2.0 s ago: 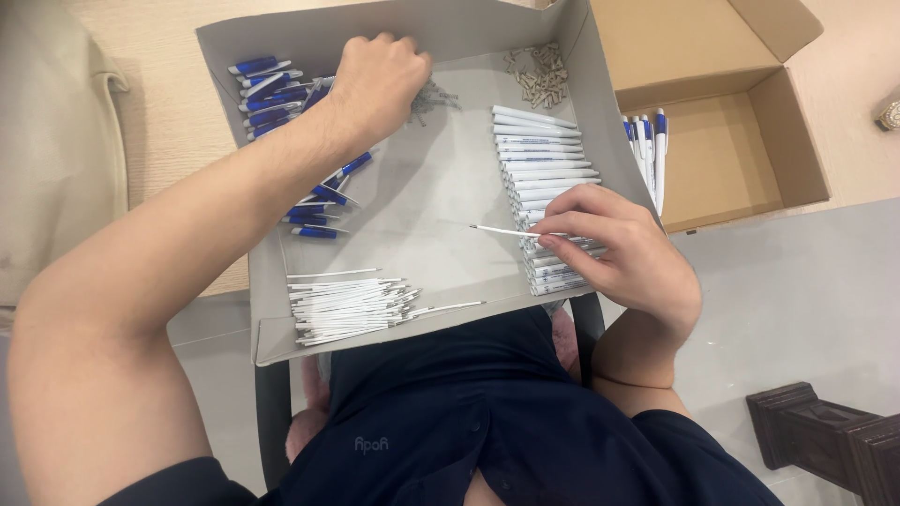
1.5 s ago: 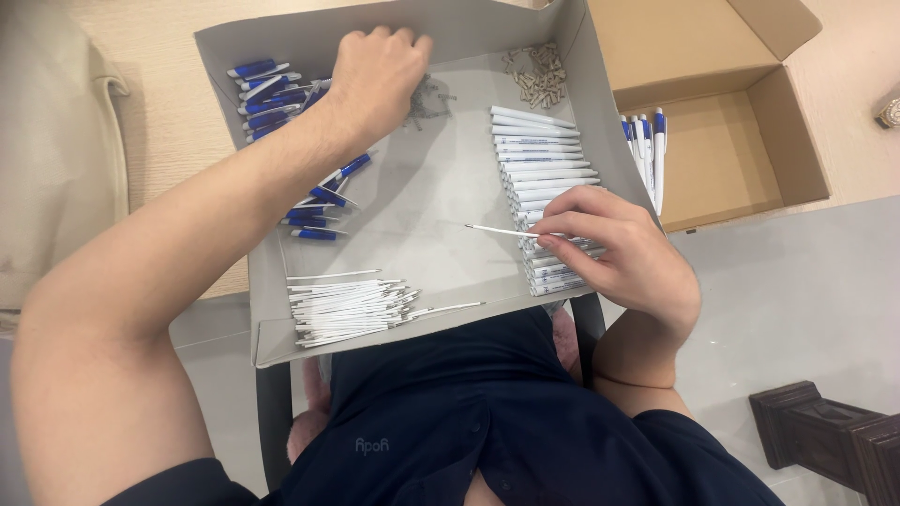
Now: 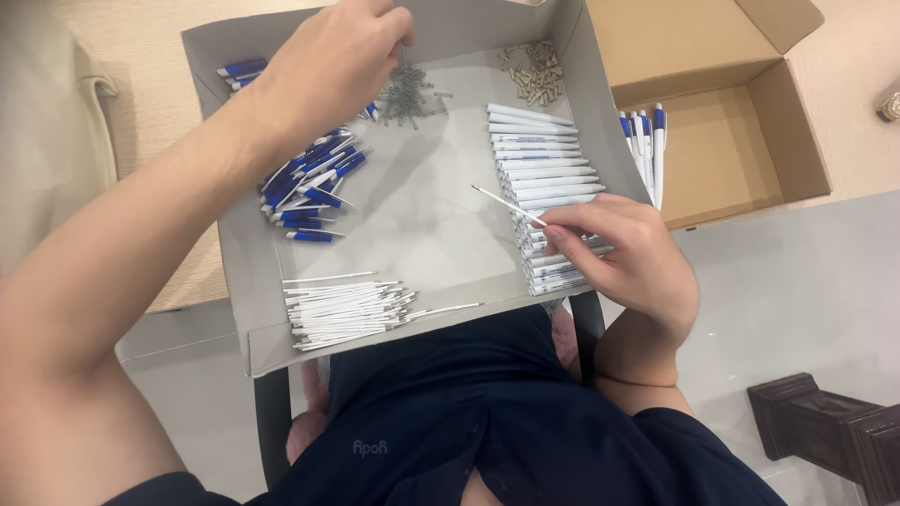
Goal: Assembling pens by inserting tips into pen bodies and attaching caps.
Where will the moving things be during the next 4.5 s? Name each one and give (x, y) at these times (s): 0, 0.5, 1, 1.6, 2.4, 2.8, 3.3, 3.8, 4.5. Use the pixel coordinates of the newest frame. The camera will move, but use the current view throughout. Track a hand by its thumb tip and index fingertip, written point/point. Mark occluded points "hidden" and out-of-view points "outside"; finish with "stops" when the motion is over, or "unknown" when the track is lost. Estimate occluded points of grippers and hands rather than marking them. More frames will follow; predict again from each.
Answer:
thin white ink refill: (512, 207) (511, 208) (510, 210) (509, 211) (509, 212) (510, 213) (514, 207) (503, 220) (501, 232)
left hand: (379, 47)/(390, 48) (388, 61)/(383, 60) (369, 64)/(393, 69) (403, 78)/(425, 88) (406, 81)/(429, 88) (386, 65)/(411, 73) (414, 80)/(414, 107) (362, 183)/(389, 227) (406, 195)/(408, 241)

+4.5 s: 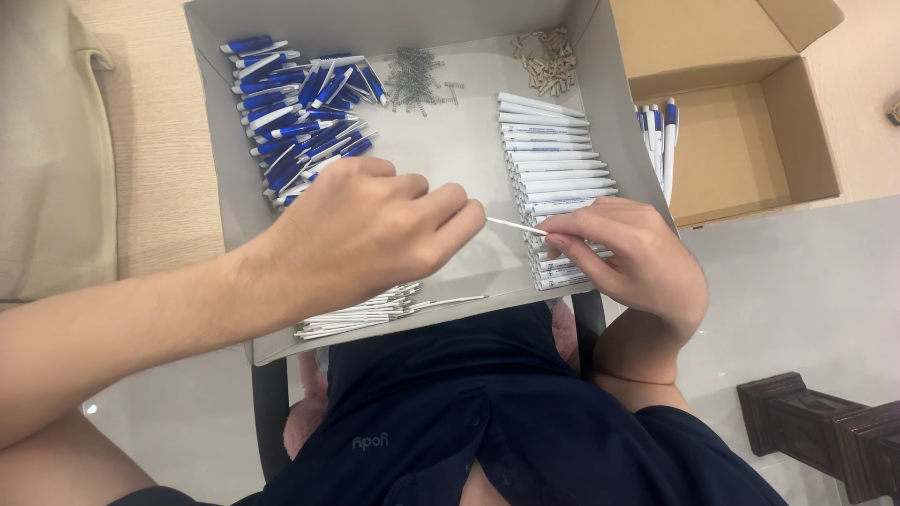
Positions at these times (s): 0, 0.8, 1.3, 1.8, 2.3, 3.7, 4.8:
thin white ink refill: (512, 225) (540, 247) (511, 247) (435, 272) (434, 245) (409, 239) hidden
small metal spring: hidden hidden hidden hidden (448, 244) (422, 236) hidden
white pen barrel: (541, 103) (541, 103) (541, 103) (541, 103) (510, 97) hidden hidden
left hand: (416, 184)/(418, 231) (535, 263)/(515, 277) (520, 276)/(512, 289) (452, 276)/(425, 264) (392, 237)/(422, 235) (404, 232)/(377, 246) (452, 277)/(448, 269)
right hand: (552, 237)/(541, 231) (548, 249)/(535, 239) (538, 268)/(526, 245) (551, 188)/(539, 170) (525, 96)/(521, 93) (508, 175)/(524, 154) (461, 289)/(481, 264)

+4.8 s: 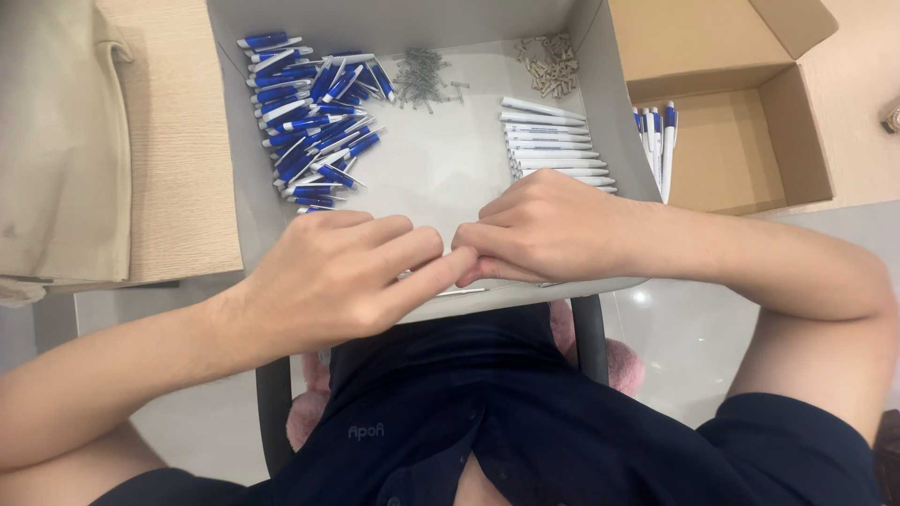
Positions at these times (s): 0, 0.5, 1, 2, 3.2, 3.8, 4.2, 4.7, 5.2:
left hand: (458, 258)/(454, 250) (462, 248)/(448, 262) (462, 246)/(451, 256) (401, 209)/(438, 228) (459, 200)/(459, 192) (455, 206)/(457, 193) (452, 213)/(455, 197) (442, 490)/(509, 464) (471, 381)/(483, 377)
right hand: (466, 273)/(485, 251) (469, 273)/(478, 254) (480, 286)/(502, 248) (549, 65)/(553, 69) (497, 165)/(505, 164) (493, 199)/(490, 207) (477, 201)/(481, 208) (483, 194)/(473, 197) (489, 185)/(470, 192)

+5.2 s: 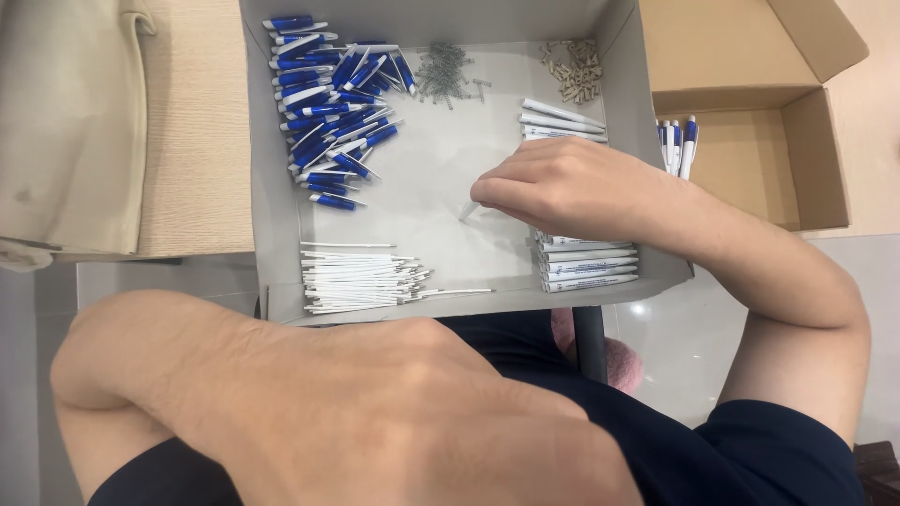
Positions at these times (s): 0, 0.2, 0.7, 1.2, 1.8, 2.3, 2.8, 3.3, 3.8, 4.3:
blue pen cap with white clip: (352, 164) (352, 164) (352, 164) (352, 164) (352, 164) (352, 164) (365, 169) (383, 167) (447, 192) (453, 212)
left hand: (487, 387)/(499, 384) (517, 297)/(540, 302) (460, 211)/(460, 183) (464, 215)/(466, 206) (464, 218)/(467, 205) (355, 102)/(339, 101) (345, 171)/(358, 154) (361, 171)/(371, 154) (425, 189)/(410, 191) (420, 202)/(429, 196)
right hand: (506, 190)/(486, 195) (497, 196)/(492, 200) (497, 205)/(495, 207) (511, 204)/(499, 207) (510, 205)/(496, 211) (504, 216)/(466, 200) (492, 210)/(469, 210) (504, 189)/(476, 190) (502, 187)/(475, 172) (491, 216)/(468, 195)

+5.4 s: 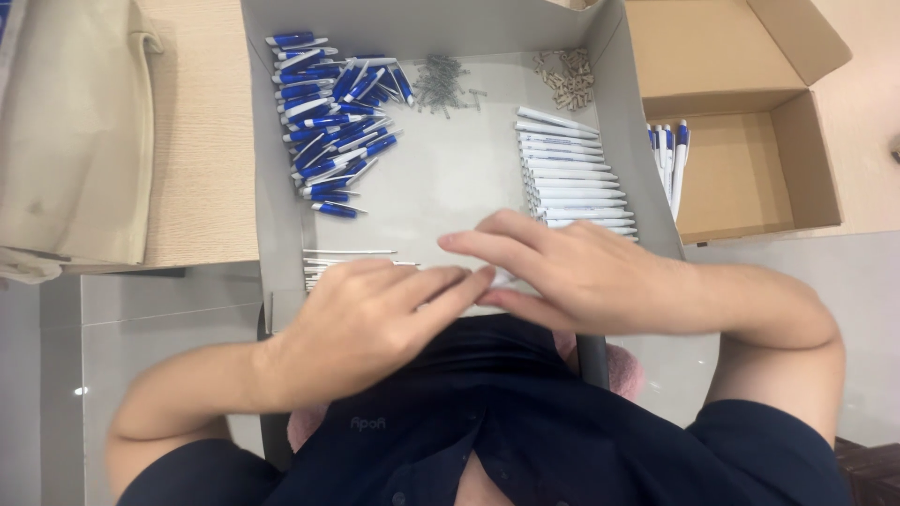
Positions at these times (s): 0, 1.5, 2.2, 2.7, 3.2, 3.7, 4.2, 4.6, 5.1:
white pen barrel: (503, 278) (506, 267) (505, 269) (507, 270) (495, 263) (496, 260) (500, 263) stops
left hand: (451, 291)/(482, 272) (430, 289)/(433, 259) (432, 287)/(434, 260) (435, 290)/(434, 271) (414, 272)/(417, 280) (427, 285)/(417, 282) (431, 284)/(434, 270) (430, 285)/(440, 269) (427, 287)/(424, 281)
right hand: (490, 295)/(454, 235) (562, 267)/(562, 256) (569, 258)/(563, 274) (583, 249)/(569, 289) (542, 262)/(546, 237) (547, 253)/(552, 230) (560, 244)/(550, 229) (569, 239)/(551, 230) (542, 260)/(539, 244)

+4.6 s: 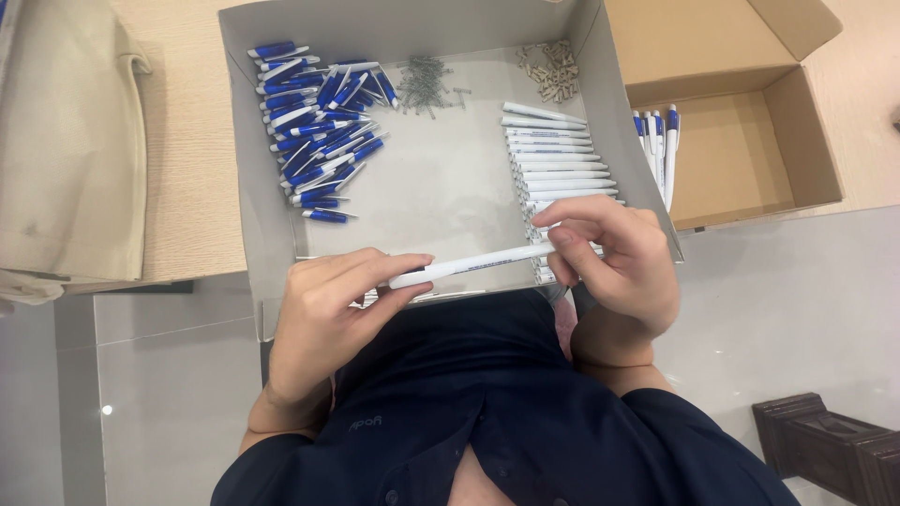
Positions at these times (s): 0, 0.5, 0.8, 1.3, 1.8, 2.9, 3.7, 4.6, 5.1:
white pen barrel: (495, 259) (493, 256) (495, 257) (497, 257) (495, 265) (487, 248) (491, 250) (493, 256) (508, 245)
blue pen cap with white clip: (409, 278) (401, 277) (402, 279) (404, 278) (409, 279) (404, 270) (401, 269) (403, 269) (418, 254)
left hand: (421, 281)/(430, 264) (418, 283)/(415, 277) (423, 283)/(413, 291) (426, 283)/(418, 275) (423, 283)/(429, 265) (408, 272)/(409, 249) (408, 273)/(406, 248) (417, 276)/(411, 257) (420, 276)/(410, 246)
right hand: (560, 227)/(540, 219) (533, 250)/(528, 233) (539, 245)/(530, 237) (538, 246)/(530, 252) (549, 237)/(562, 285) (530, 238)/(527, 233) (530, 242)/(529, 238) (538, 239)/(537, 270) (565, 233)/(549, 253)

